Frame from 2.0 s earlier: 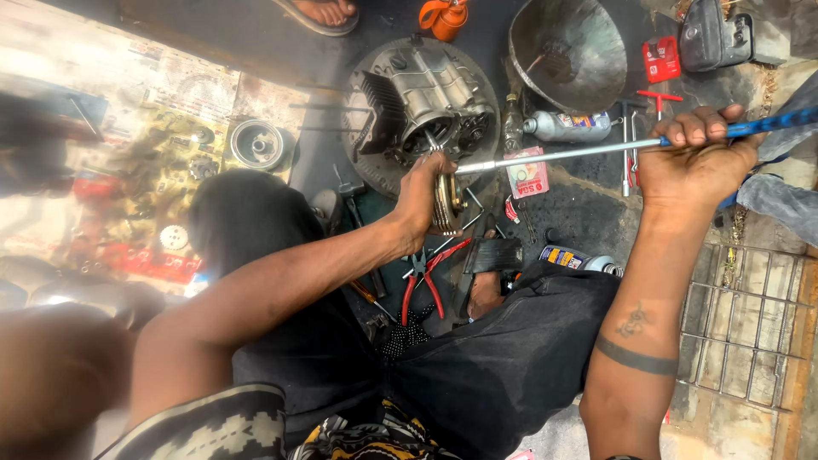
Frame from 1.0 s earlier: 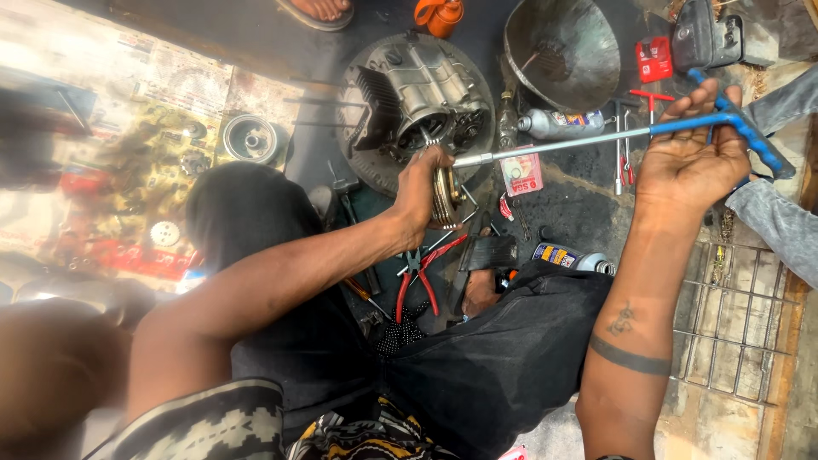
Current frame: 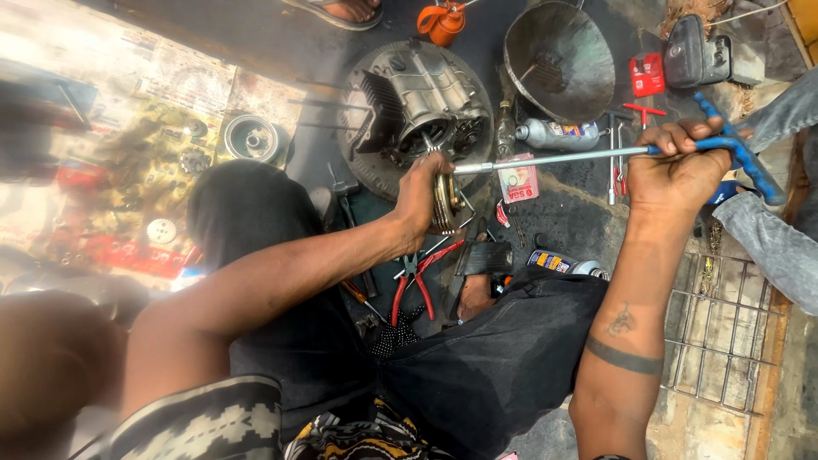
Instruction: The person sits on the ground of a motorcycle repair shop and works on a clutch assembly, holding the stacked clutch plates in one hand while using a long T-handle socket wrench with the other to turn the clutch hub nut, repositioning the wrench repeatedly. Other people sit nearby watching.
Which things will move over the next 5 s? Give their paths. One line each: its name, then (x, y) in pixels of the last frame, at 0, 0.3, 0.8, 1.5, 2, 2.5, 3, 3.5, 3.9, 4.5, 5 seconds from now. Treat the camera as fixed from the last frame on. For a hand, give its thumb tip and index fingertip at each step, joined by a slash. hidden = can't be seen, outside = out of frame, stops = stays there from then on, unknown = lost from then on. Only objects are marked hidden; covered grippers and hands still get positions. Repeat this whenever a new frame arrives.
long blue T-handle socket wrench: (611, 153) (606, 148) (610, 143) (601, 135) (600, 135) (602, 129) (601, 117) (604, 120) (607, 125) (607, 138) (604, 129)
right hand: (752, 125)/(718, 123) (706, 135)/(697, 125) (756, 131)/(710, 101) (692, 99)/(677, 104) (677, 103)/(676, 102) (679, 105)/(678, 97) (700, 102)/(695, 73) (678, 102)/(682, 85) (683, 95)/(676, 102) (670, 99)/(671, 111) (676, 98)/(674, 103)

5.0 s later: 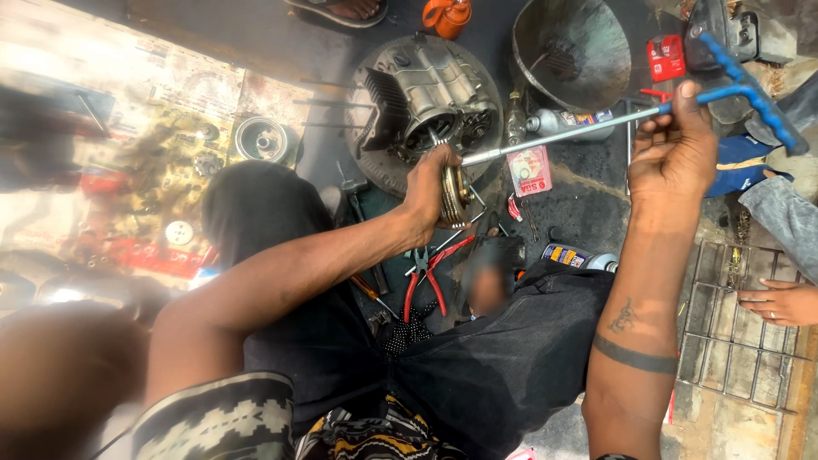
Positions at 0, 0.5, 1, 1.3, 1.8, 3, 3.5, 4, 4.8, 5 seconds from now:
long blue T-handle socket wrench: (616, 120) (621, 111) (617, 122) (617, 119) (618, 115) (618, 120) (618, 123) (617, 124) (665, 120) (657, 149)
right hand: (691, 85)/(690, 90) (701, 85)/(703, 67) (688, 85)/(698, 79) (688, 88)/(684, 88) (705, 84)/(692, 83) (690, 92)/(688, 88) (687, 90)/(694, 86) (711, 87)/(703, 84) (774, 100)/(758, 95) (639, 131)/(678, 96)

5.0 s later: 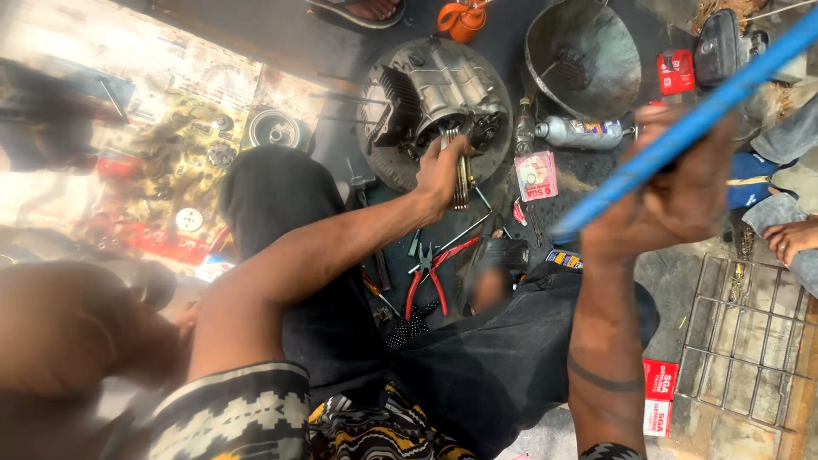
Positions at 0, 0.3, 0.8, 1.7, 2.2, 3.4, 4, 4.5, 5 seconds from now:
round metal clutch plate assembly: (460, 172) (454, 165) (466, 171) (462, 166) (447, 165) (448, 169) (437, 211) (441, 235) (455, 243)
long blue T-handle socket wrench: (677, 143) (483, 228) (695, 153) (653, 146) (634, 127) (625, 136) (587, 137) (553, 153) (543, 152)
left hand: (464, 145)/(464, 147) (454, 135)/(458, 137) (469, 143)/(474, 147) (464, 139)/(468, 140) (448, 136)/(453, 133) (443, 135)/(450, 135) (416, 194)/(442, 186) (419, 224)/(449, 215) (431, 228)/(467, 225)
right hand: (658, 125)/(700, 89) (390, 271)/(346, 269) (798, 159)/(785, 133) (746, 123)/(739, 122) (785, 134)/(727, 88) (753, 105)/(748, 72) (764, 92)/(691, 62) (700, 92)/(637, 84) (637, 79)/(608, 81)

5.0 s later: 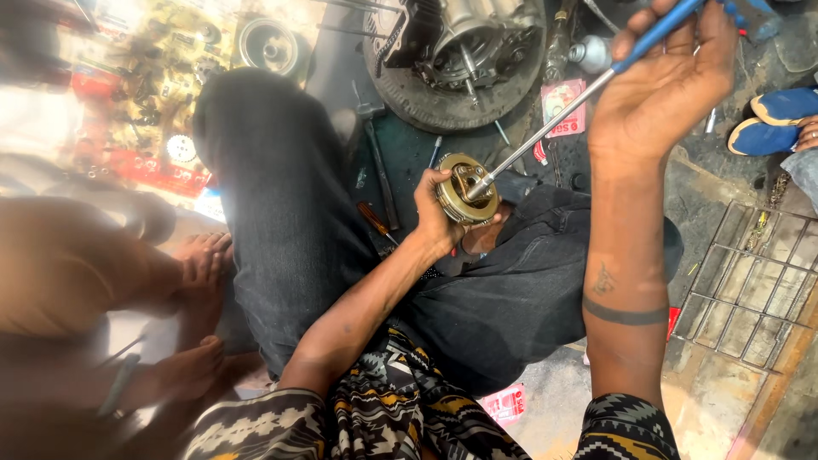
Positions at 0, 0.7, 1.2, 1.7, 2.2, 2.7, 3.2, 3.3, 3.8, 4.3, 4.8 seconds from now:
long blue T-handle socket wrench: (588, 92) (605, 98) (436, 296) (708, 145) (614, 141) (609, 121) (601, 121) (599, 116) (603, 97) (593, 98) (594, 100)
left hand: (443, 171)/(481, 170) (442, 171)/(482, 170) (435, 171)/(478, 179) (434, 171)/(464, 169) (453, 165)/(486, 153) (448, 168)/(474, 147) (447, 166)/(484, 160) stops
right hand: (724, 8)/(687, 8) (730, 24)/(672, 34) (485, 283)/(461, 262) (809, 140)/(792, 164) (748, 95)/(734, 68) (747, 71)/(715, 41) (740, 95)/(731, 43) (772, 90)/(736, 28) (740, 36)/(693, 34) (647, 31)/(676, 27) (649, 33)/(672, 29)

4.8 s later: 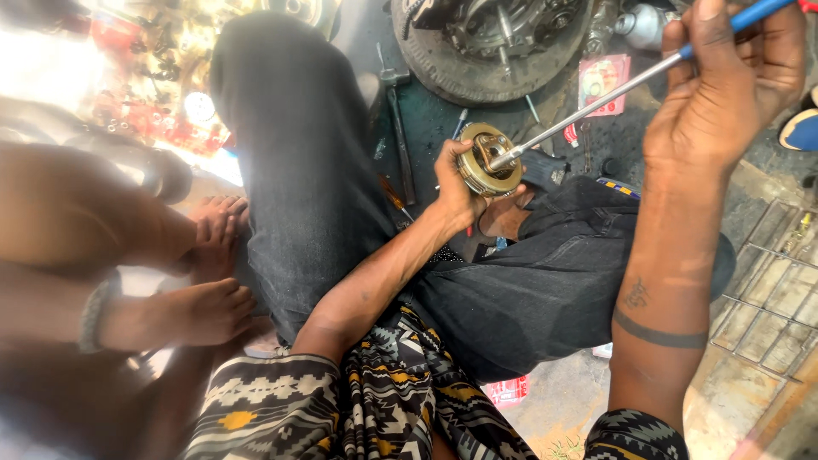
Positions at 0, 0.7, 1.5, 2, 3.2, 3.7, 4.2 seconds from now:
round metal clutch plate assembly: (489, 160) (491, 154) (502, 152) (474, 123) (436, 95) (437, 91) (436, 86)
long blue T-handle socket wrench: (642, 78) (683, 53) (663, 55) hidden outside (675, 29) (662, 32)
left hand: (467, 141)/(507, 140) (472, 138)/(509, 136) (481, 135)/(516, 128) (497, 116)/(461, 75) (449, 67)/(430, 35) (437, 52)/(419, 33) (445, 54)/(419, 22)
right hand: (718, 3)/outside outside outside unknown

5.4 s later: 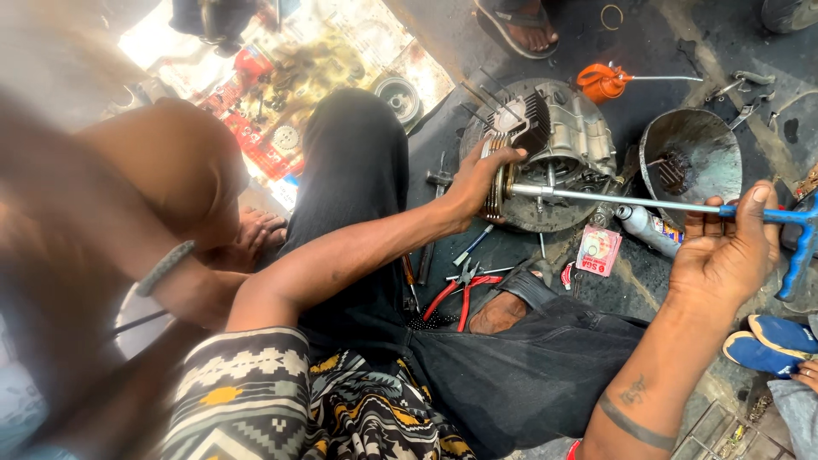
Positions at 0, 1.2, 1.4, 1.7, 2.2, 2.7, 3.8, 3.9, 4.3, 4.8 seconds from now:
round metal clutch plate assembly: (496, 183) (502, 175) (502, 177) (501, 176) (500, 175) (498, 175) (504, 180) (504, 181) (510, 191) (508, 199)
long blue T-handle socket wrench: (671, 206) (688, 208) (686, 208) (681, 204) (675, 199) (669, 209) (674, 211) (674, 210) (682, 209) (705, 231)
left hand: (518, 154)/(505, 139) (518, 158)/(513, 146) (518, 158)/(515, 139) (516, 158)/(517, 142) (511, 158)/(505, 127) (511, 157)/(513, 138) (520, 164)/(519, 148) (521, 164)/(519, 151) (524, 173)/(523, 168) (524, 183)/(522, 175)
right hand: (766, 197)/(767, 188) (749, 193)/(772, 192) (745, 192)/(769, 189) (760, 185)/(765, 189) (768, 195)/(773, 186) (755, 198)/(769, 196) (762, 200)/(752, 206) (762, 200)/(748, 213) (780, 212)/(779, 194) (797, 232)/(805, 228)

